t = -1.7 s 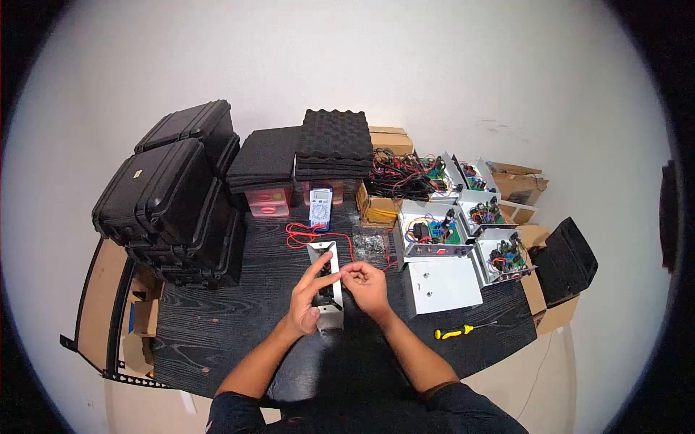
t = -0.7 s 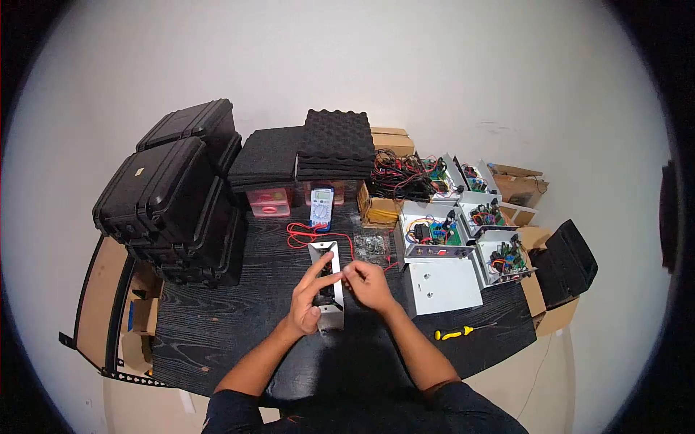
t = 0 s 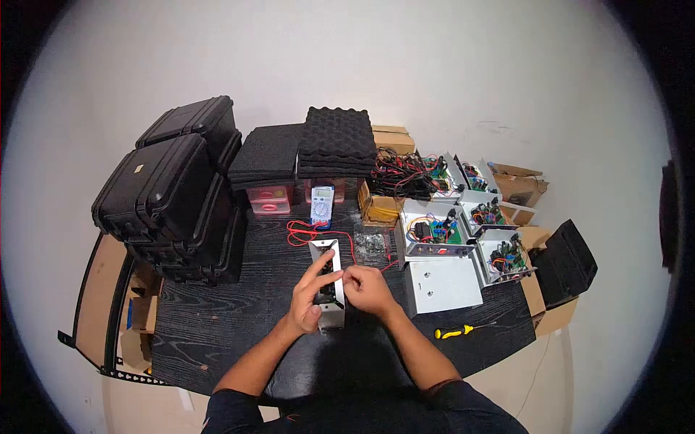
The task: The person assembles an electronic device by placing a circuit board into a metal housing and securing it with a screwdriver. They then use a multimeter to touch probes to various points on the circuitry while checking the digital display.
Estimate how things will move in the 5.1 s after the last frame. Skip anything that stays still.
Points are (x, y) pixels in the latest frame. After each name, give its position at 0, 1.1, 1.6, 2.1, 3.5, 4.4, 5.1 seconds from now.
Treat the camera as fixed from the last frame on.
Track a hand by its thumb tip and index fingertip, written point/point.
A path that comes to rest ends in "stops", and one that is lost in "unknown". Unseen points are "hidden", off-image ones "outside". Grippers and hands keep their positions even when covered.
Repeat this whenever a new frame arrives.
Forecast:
right hand: (349, 282)/(345, 271) (369, 236)/(370, 236) (368, 240)/(369, 238) (372, 229)/(373, 229) (345, 291)/(347, 286) (376, 237)/(376, 235) (346, 300)/(344, 293)

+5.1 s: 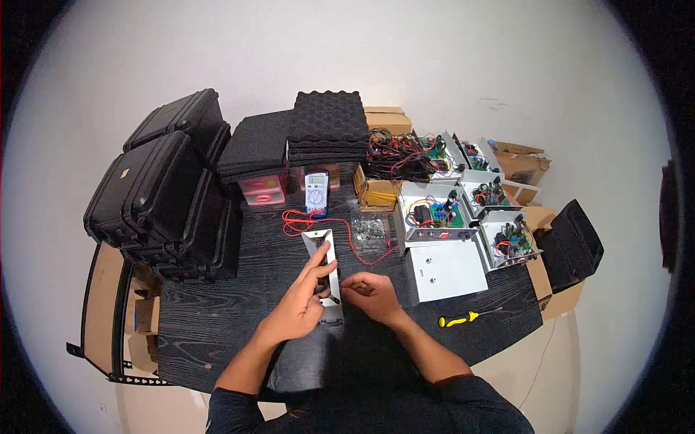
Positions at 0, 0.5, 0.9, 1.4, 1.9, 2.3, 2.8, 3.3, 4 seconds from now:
metal housing with green circuit board: (324, 277) (324, 277) (326, 275) (327, 275) (339, 273) (344, 275) (334, 296) stops
yellow and black screwdriver: (465, 318) (465, 318) (465, 318) (465, 318) (465, 318) (465, 318) (463, 321) (429, 307) (355, 262)
left hand: (312, 303)/(337, 263) (312, 302)/(338, 263) (315, 299)/(341, 262) (320, 299)/(343, 262) (336, 322)/(309, 240) (338, 316)/(311, 237) (340, 327)/(335, 263) (348, 329)/(341, 265) (350, 329)/(339, 266)
right hand: (344, 292)/(342, 285) (360, 245)/(361, 242) (343, 264)/(343, 258) (343, 264)/(342, 262) (351, 260)/(346, 259) (365, 278)/(364, 266) (458, 321)/(457, 312) (432, 315)/(427, 282) (358, 266)/(363, 231)

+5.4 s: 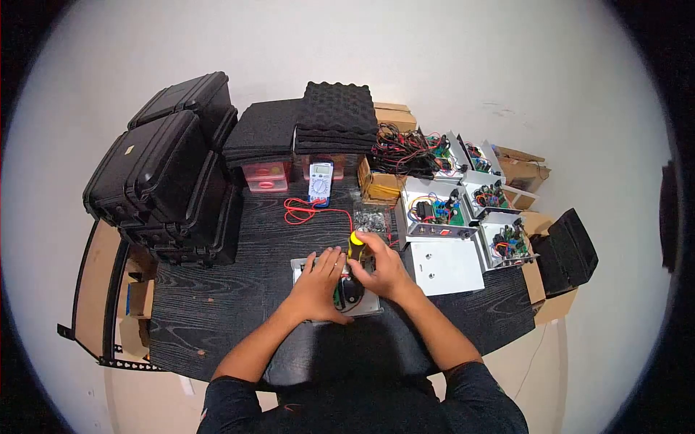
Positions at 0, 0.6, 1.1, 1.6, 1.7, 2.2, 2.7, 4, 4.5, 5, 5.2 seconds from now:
yellow and black screwdriver: (355, 252) (369, 265) (365, 273) (358, 276) (360, 278) (359, 274) (360, 270) (355, 249) (350, 255) (393, 241) (394, 265)
right hand: (350, 264)/(355, 231) (360, 277)/(375, 245) (357, 285)/(372, 254) (355, 293)/(363, 263) (356, 292)/(366, 262) (357, 292)/(362, 262) (358, 291)/(361, 263) (352, 268)/(363, 235) (344, 273)/(354, 241) (386, 254)/(409, 215) (388, 270)/(395, 239)

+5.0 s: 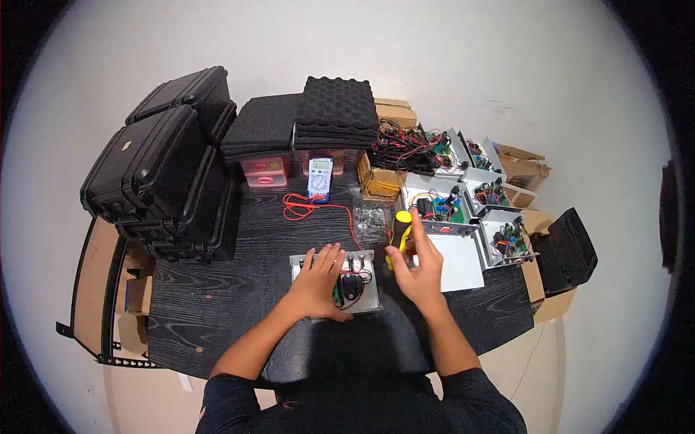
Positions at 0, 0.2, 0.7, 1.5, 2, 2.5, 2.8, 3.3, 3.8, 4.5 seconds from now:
metal housing with green circuit board: (336, 284) (336, 285) (338, 284) (317, 292) (322, 303) (337, 317) (337, 320) (339, 291) stops
yellow and black screwdriver: (397, 243) (394, 263) (395, 274) (397, 289) stops
clear plastic box of screws: (370, 221) (370, 221) (370, 221) (370, 221) (370, 221) (370, 221) (370, 221) (370, 221) (372, 222) (357, 226)
left hand: (347, 318)/(340, 251) (347, 317)/(340, 251) (327, 322)/(326, 253) (278, 285)/(269, 251) (307, 280)/(319, 253) (337, 339)/(330, 279) (323, 358)/(316, 290) (321, 319)/(318, 259) (354, 239)/(358, 224) (339, 234)/(336, 229)
right hand: (386, 252)/(409, 212) (388, 267)/(395, 236) (387, 278)/(387, 249) (350, 307)/(356, 296) (358, 325)/(348, 298) (366, 346)/(346, 281) (370, 347)/(349, 284) (369, 265)/(374, 247) (388, 236)/(391, 237) (392, 236)/(393, 234)

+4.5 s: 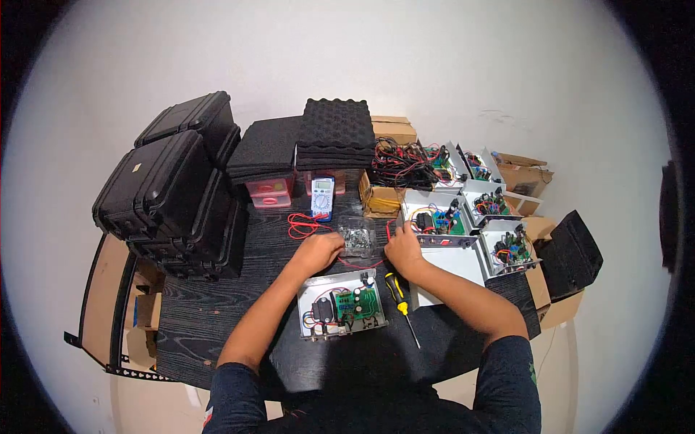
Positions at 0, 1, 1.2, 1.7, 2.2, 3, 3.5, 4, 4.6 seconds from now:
red multimeter probe with lead: (389, 232) (393, 233) (392, 233) (393, 234) (393, 243) (378, 280) (377, 284) stops
left hand: (341, 250)/(339, 246) (383, 250)/(384, 243) (378, 250)/(375, 247) (380, 259)/(386, 255) (353, 252)/(358, 244) (327, 204)/(327, 192) (316, 207)/(326, 195) (326, 216)/(333, 204) (329, 217)/(332, 204)
right hand: (394, 251)/(395, 249) (395, 256)/(399, 250) (400, 257)/(404, 254) (400, 258)/(405, 254) (397, 256)/(400, 253) (380, 268)/(376, 274) (375, 284)/(369, 287) (375, 287)/(371, 290) (372, 289)/(368, 291)

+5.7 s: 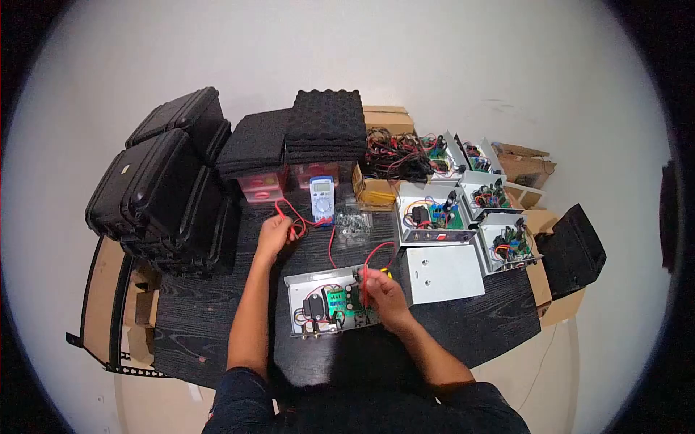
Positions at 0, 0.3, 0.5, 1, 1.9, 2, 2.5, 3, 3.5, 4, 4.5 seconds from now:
red multimeter probe with lead: (365, 286) (385, 270) (382, 271) (382, 273) (378, 276) stops
red multimeter probe with lead: (288, 226) (309, 264) (314, 273) (319, 277) (318, 283) stops
left hand: (292, 220)/(294, 228) (317, 267)/(316, 268) (327, 282)/(325, 280) (332, 286)/(331, 285) stops
right hand: (368, 279)/(361, 278) (385, 269)/(386, 266) (377, 275)/(380, 269) (374, 278)/(378, 271) (367, 282)/(369, 277) stops

